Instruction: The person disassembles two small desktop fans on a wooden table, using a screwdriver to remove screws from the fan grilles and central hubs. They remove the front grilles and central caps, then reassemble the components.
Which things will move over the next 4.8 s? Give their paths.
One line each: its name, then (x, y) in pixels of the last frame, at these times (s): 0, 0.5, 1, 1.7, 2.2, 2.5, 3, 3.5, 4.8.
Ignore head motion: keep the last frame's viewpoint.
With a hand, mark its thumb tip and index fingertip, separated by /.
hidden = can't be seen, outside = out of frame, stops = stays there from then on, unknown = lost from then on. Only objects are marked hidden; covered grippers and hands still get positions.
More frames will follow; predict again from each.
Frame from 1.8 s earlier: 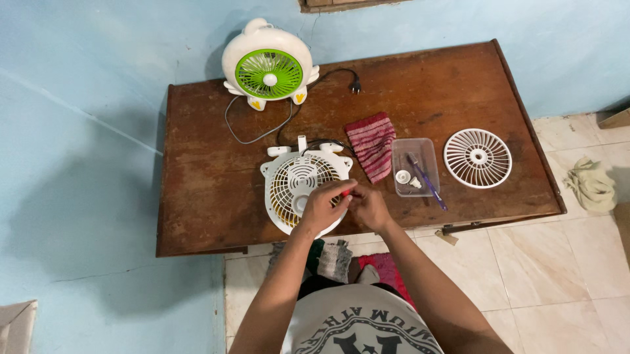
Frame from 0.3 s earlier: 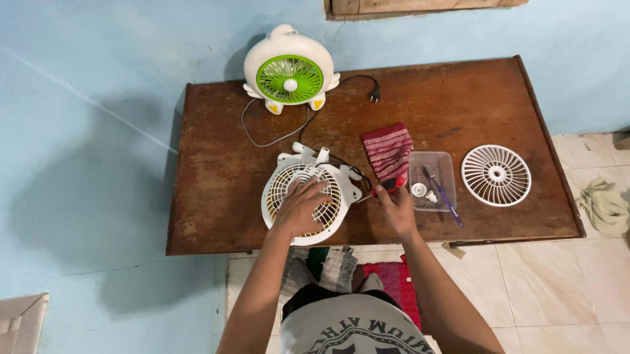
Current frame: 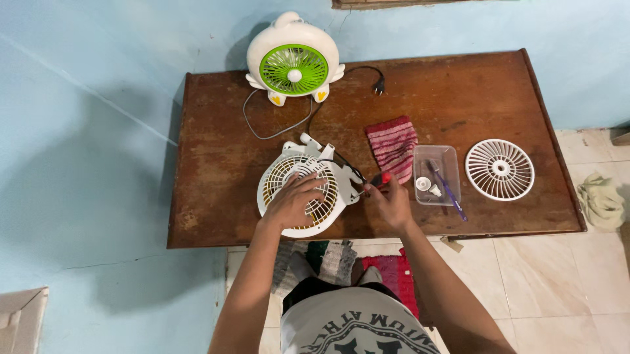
red and black screwdriver: (377, 183) (369, 185) (355, 192) (360, 190) (358, 193) (362, 196) (355, 193) (354, 192) (351, 189)
left hand: (310, 220)/(319, 205) (336, 194)/(341, 178) (360, 189)/(365, 182) (362, 192)/(371, 182) (369, 196)/(362, 184) (364, 198)/(371, 187) (359, 197)/(366, 182) (358, 195)/(366, 180) (351, 196)/(360, 180)
right hand: (369, 186)/(375, 183) (360, 191)/(366, 184) (355, 196)/(358, 186) (358, 198)/(358, 188) (357, 201)/(357, 188) (356, 205)/(354, 196) (353, 201)/(353, 191) stops

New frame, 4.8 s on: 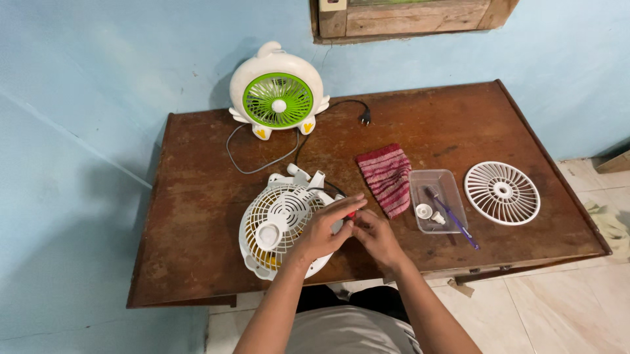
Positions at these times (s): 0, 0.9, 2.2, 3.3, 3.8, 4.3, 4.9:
left hand: (352, 223)/(361, 203) (361, 228)/(369, 212) (361, 231)/(356, 212) (361, 228)/(364, 208) (361, 230)/(363, 210) (366, 232)/(361, 212) (360, 230)/(358, 206)

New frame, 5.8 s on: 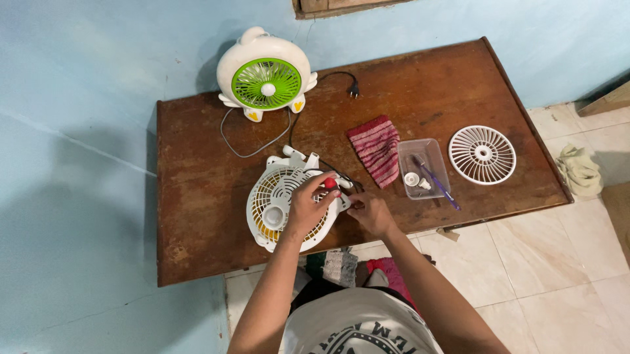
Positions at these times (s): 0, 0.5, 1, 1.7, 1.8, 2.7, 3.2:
red and black screwdriver: (333, 187) (323, 188) (355, 182) (410, 177) (408, 177) (357, 168) (374, 169)
left hand: (338, 192)/(333, 172) (325, 192)/(321, 173) (356, 186)/(352, 169) (415, 182)/(407, 166) (419, 182)/(412, 165) (322, 186)/(324, 156) (331, 196)/(353, 179)
right hand: (350, 212)/(352, 198) (347, 207)/(348, 204) (400, 193)/(401, 191) (422, 191)/(417, 179) (410, 192)/(405, 178) (353, 180)/(350, 177) (364, 177)/(368, 182)

